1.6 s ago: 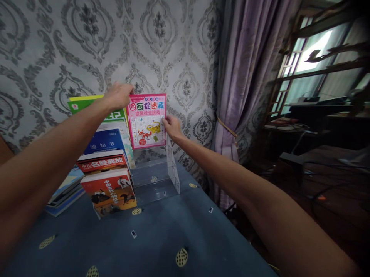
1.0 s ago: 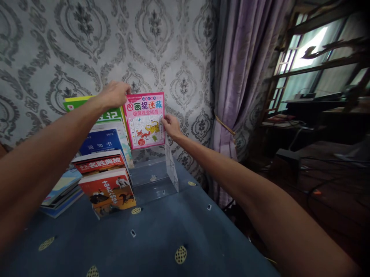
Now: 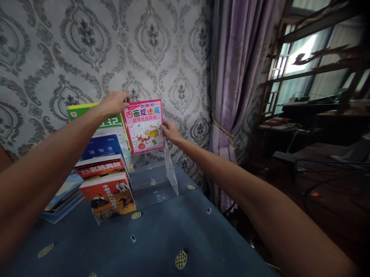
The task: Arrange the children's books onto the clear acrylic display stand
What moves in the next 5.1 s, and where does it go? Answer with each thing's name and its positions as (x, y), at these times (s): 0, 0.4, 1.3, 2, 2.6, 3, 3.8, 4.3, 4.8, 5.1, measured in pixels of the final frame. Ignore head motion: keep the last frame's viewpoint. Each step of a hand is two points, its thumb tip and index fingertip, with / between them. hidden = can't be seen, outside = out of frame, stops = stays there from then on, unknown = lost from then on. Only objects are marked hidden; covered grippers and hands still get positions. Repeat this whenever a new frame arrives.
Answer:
pink picture puzzle book: (144, 126) (144, 126) (144, 127) (144, 127) (145, 129) (147, 129) (152, 125) stops
light blue fairy tale book: (65, 190) (65, 190) (65, 190) (65, 190) (65, 190) (65, 190) (51, 192) (33, 204) outside outside
left hand: (128, 105)/(129, 105) (127, 105)/(129, 106) (127, 105)/(127, 107) (128, 105)/(128, 106) (134, 110)/(133, 111) unknown
right hand: (161, 125)/(158, 128) (162, 127)/(158, 127) (162, 130)/(157, 126) (161, 131)/(158, 126) (162, 132)/(159, 129) (164, 135)/(161, 130) outside outside/(69, 275) (77, 263)/(85, 250) (74, 275)/(78, 263)

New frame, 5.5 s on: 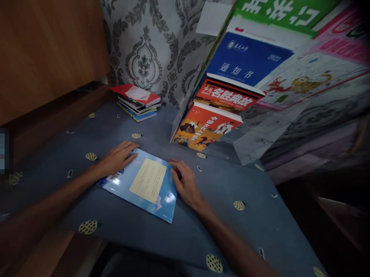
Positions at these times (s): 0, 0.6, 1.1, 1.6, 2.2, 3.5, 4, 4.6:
light blue fairy tale book: (143, 183) (155, 190) (157, 190) (160, 190) (160, 190) (175, 217) (171, 202) (180, 191)
left hand: (137, 154)/(140, 148) (139, 160)/(143, 155) (143, 162)/(144, 157) (167, 194)/(167, 170) (140, 182)/(140, 168) (147, 218)/(144, 213) (156, 181)/(147, 185) (154, 156)/(155, 161)
right hand: (172, 169)/(165, 164) (136, 190)/(145, 165) (176, 180)/(179, 162) (176, 179)/(178, 162) (177, 180)/(179, 164) (208, 219)/(200, 212) (213, 197)/(206, 193) (217, 196)/(212, 200)

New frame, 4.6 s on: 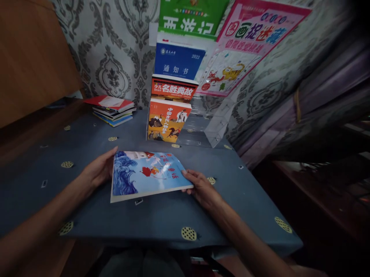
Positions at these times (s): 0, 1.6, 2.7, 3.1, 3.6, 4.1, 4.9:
light blue fairy tale book: (149, 174) (144, 177) (148, 197) (149, 195) (154, 193) (154, 195) (152, 187)
left hand: (124, 150)/(127, 155) (134, 167)/(133, 154) (131, 199)/(122, 206) (127, 168)/(138, 161) (130, 168)/(138, 161) (168, 195)/(171, 184) (182, 224)/(186, 220)
right hand: (179, 171)/(180, 178) (153, 172)/(159, 156) (162, 162)/(154, 158) (115, 204)/(118, 184) (146, 170)/(146, 157) (155, 161)/(149, 154) (167, 191)/(163, 176)

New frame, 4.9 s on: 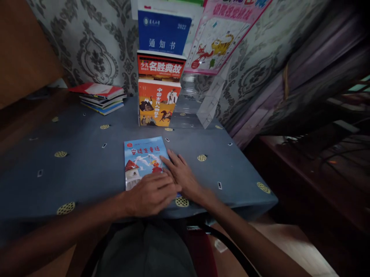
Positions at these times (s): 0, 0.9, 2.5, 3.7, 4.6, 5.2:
light blue fairy tale book: (147, 165) (148, 152) (149, 165) (142, 167) (146, 175) (146, 176)
left hand: (175, 191)/(180, 189) (126, 142)/(130, 140) (123, 135)/(129, 130) (124, 163)/(125, 151) (137, 169)/(132, 152) (142, 186)/(131, 163)
right hand: (163, 169)/(158, 157) (127, 168)/(129, 151) (127, 152)/(127, 138) unknown

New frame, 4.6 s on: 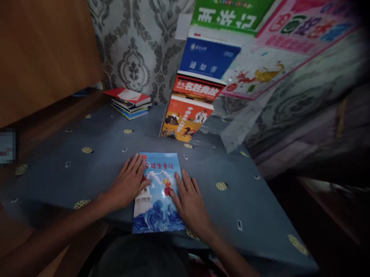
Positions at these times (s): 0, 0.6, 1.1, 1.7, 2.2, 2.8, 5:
light blue fairy tale book: (159, 191) (159, 192) (161, 191) (193, 165) (187, 154) (185, 154) (202, 160)
left hand: (151, 182)/(149, 163) (154, 202)/(147, 174) (153, 176)/(150, 170) (183, 146)/(175, 145) unknown
right hand: (171, 192)/(173, 174) (170, 190)/(174, 174) (171, 191)/(178, 172) (219, 163)/(209, 152) (203, 165)/(195, 155) (200, 165)/(194, 155) (251, 167)/(224, 174)

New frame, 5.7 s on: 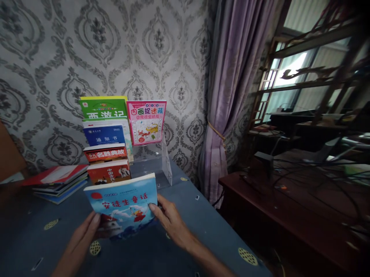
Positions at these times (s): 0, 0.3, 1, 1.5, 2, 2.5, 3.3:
light blue fairy tale book: (124, 209) (129, 198) (136, 202) (136, 201) (134, 200) (131, 198) (133, 201)
right hand: (150, 203)/(144, 207) (151, 193)/(146, 196) (147, 210)/(149, 201) (145, 212)/(147, 201) (145, 215)/(147, 205) (148, 209)/(145, 207) (152, 202)/(150, 201)

